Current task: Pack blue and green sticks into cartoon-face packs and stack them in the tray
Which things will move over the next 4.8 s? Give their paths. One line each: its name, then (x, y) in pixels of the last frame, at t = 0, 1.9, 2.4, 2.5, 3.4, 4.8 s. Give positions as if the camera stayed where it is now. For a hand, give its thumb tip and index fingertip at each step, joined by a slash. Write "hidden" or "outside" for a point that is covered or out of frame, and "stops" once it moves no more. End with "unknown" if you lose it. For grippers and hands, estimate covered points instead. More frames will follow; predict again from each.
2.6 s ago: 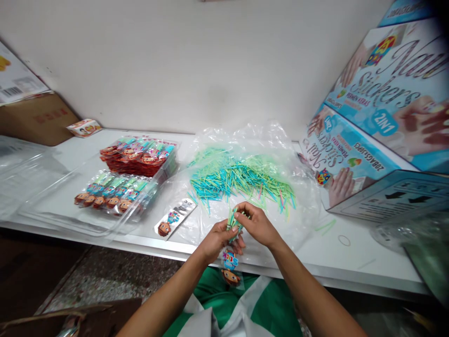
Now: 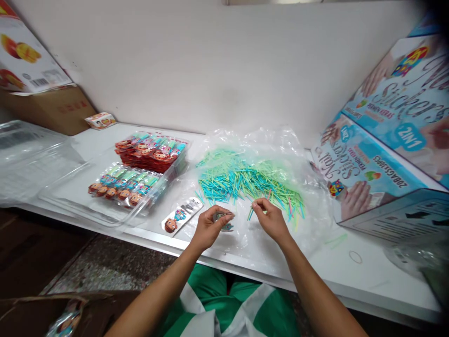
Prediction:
cartoon-face pack: (223, 221) (124, 190) (126, 184) (126, 184) hidden hidden
cartoon-face pack: (182, 215) (182, 215) (183, 213) (183, 213) (225, 232) (225, 235)
left hand: (231, 216)/(230, 215) (143, 175)/(144, 175) (189, 206)/(182, 201) (186, 205)/(180, 202) (233, 222)/(227, 221) (231, 223)/(227, 225)
right hand: (255, 204)/(253, 207) (247, 220)/(245, 218) (259, 223)/(255, 222) (263, 224)/(259, 222) (291, 195)/(295, 196) unknown

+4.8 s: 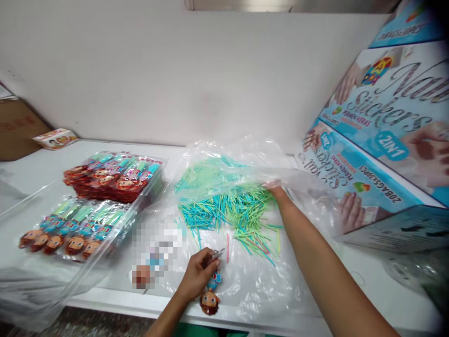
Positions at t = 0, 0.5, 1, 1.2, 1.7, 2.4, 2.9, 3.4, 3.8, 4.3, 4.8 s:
cartoon-face pack: (213, 282) (213, 278) (214, 277) (215, 277) (203, 298) (206, 302) (207, 303) (220, 325) (219, 318) (214, 304) (211, 263)
pile of blue and green sticks: hidden hidden (222, 209) (219, 206) (228, 209) (228, 213) (228, 215) (228, 214) (227, 214) (230, 217) (234, 215)
left hand: (219, 262)/(215, 264) (218, 258)/(215, 263) (220, 259)/(216, 260) (222, 261)/(217, 260) (217, 275)/(220, 274) (210, 284)/(220, 280) (210, 289)/(221, 281) (217, 332)/(229, 329) (218, 325)/(229, 322) (218, 309)/(220, 313) (217, 244)/(213, 237)

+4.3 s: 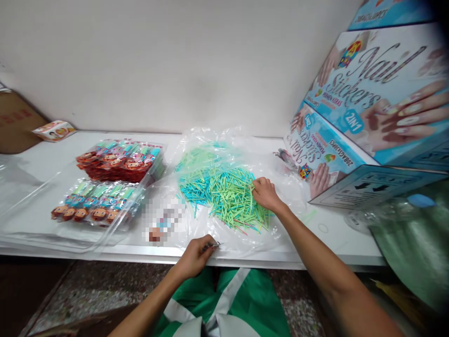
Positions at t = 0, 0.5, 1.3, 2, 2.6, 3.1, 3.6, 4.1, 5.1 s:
cartoon-face pack: (212, 246) (208, 212) (210, 235) (200, 250) (191, 261) (181, 264) (186, 257) (197, 245) (195, 248)
bunch of green sticks: hidden hidden (234, 222) (221, 223) (217, 229) (211, 208) (213, 217) (215, 230) (222, 229)
left hand: (215, 247)/(216, 251) (211, 198)/(208, 196) (215, 218)/(216, 216) (210, 233)/(212, 235) (203, 240)/(207, 243) (191, 242)/(192, 243) (200, 240)/(198, 240) (205, 246)/(206, 246) (203, 247)/(201, 248)
right hand: (251, 188)/(252, 187) (236, 205)/(238, 209) (232, 207)/(231, 215) (220, 226)/(223, 232) (215, 231)/(218, 236) (210, 208)/(209, 208) unknown

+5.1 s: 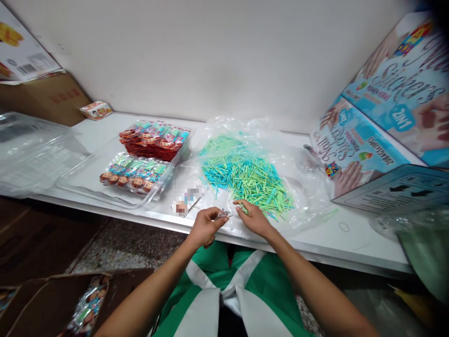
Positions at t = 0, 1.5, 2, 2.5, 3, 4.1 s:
cartoon-face pack: (220, 219) (223, 250) (226, 248) (229, 251) (230, 251) (232, 253)
bunch of green sticks: (243, 209) (237, 216) (232, 213) (235, 214) (236, 214) (239, 221)
left hand: (229, 219)/(226, 221) (239, 223)/(239, 228) (237, 219)/(237, 224) (237, 220)/(239, 225) (238, 220)/(240, 225) (241, 223)/(243, 229)
right hand: (238, 210)/(233, 205) (233, 212)/(227, 209) (238, 212)/(237, 215) (240, 211)/(237, 211) (241, 212)/(237, 209) (244, 214)/(240, 214)

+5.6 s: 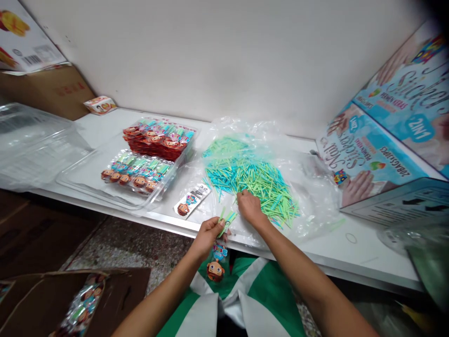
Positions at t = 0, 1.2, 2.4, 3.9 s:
cartoon-face pack: (220, 251) (229, 246) (206, 203) (150, 177)
left hand: (226, 222)/(228, 230) (235, 221)/(234, 224) (203, 203)/(204, 197) (193, 191)/(190, 192)
right hand: (241, 198)/(238, 199) (243, 216)/(240, 213) (250, 204)/(248, 200) (281, 218)/(277, 214)

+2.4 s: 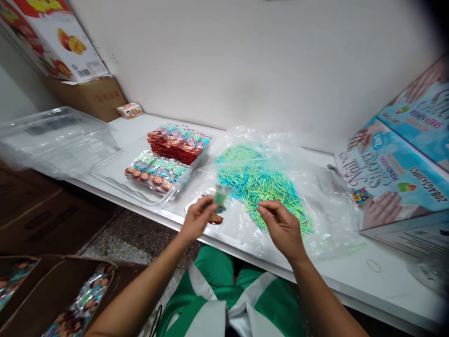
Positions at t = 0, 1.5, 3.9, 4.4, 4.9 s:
cartoon-face pack: (218, 206) (167, 176) hidden hidden hidden
cartoon-face pack: (193, 206) (202, 202) (238, 226) (225, 228) (230, 232)
bunch of green sticks: hidden hidden (290, 209) (253, 217) (255, 218)
left hand: (216, 205)/(216, 199) (205, 193)/(201, 194) (243, 215)/(244, 215) (229, 214)/(230, 210) (237, 217)/(238, 218)
right hand: (262, 212)/(260, 207) (292, 230)/(288, 227) (288, 204)/(282, 206) (250, 218)/(248, 220) (253, 219)/(251, 222)

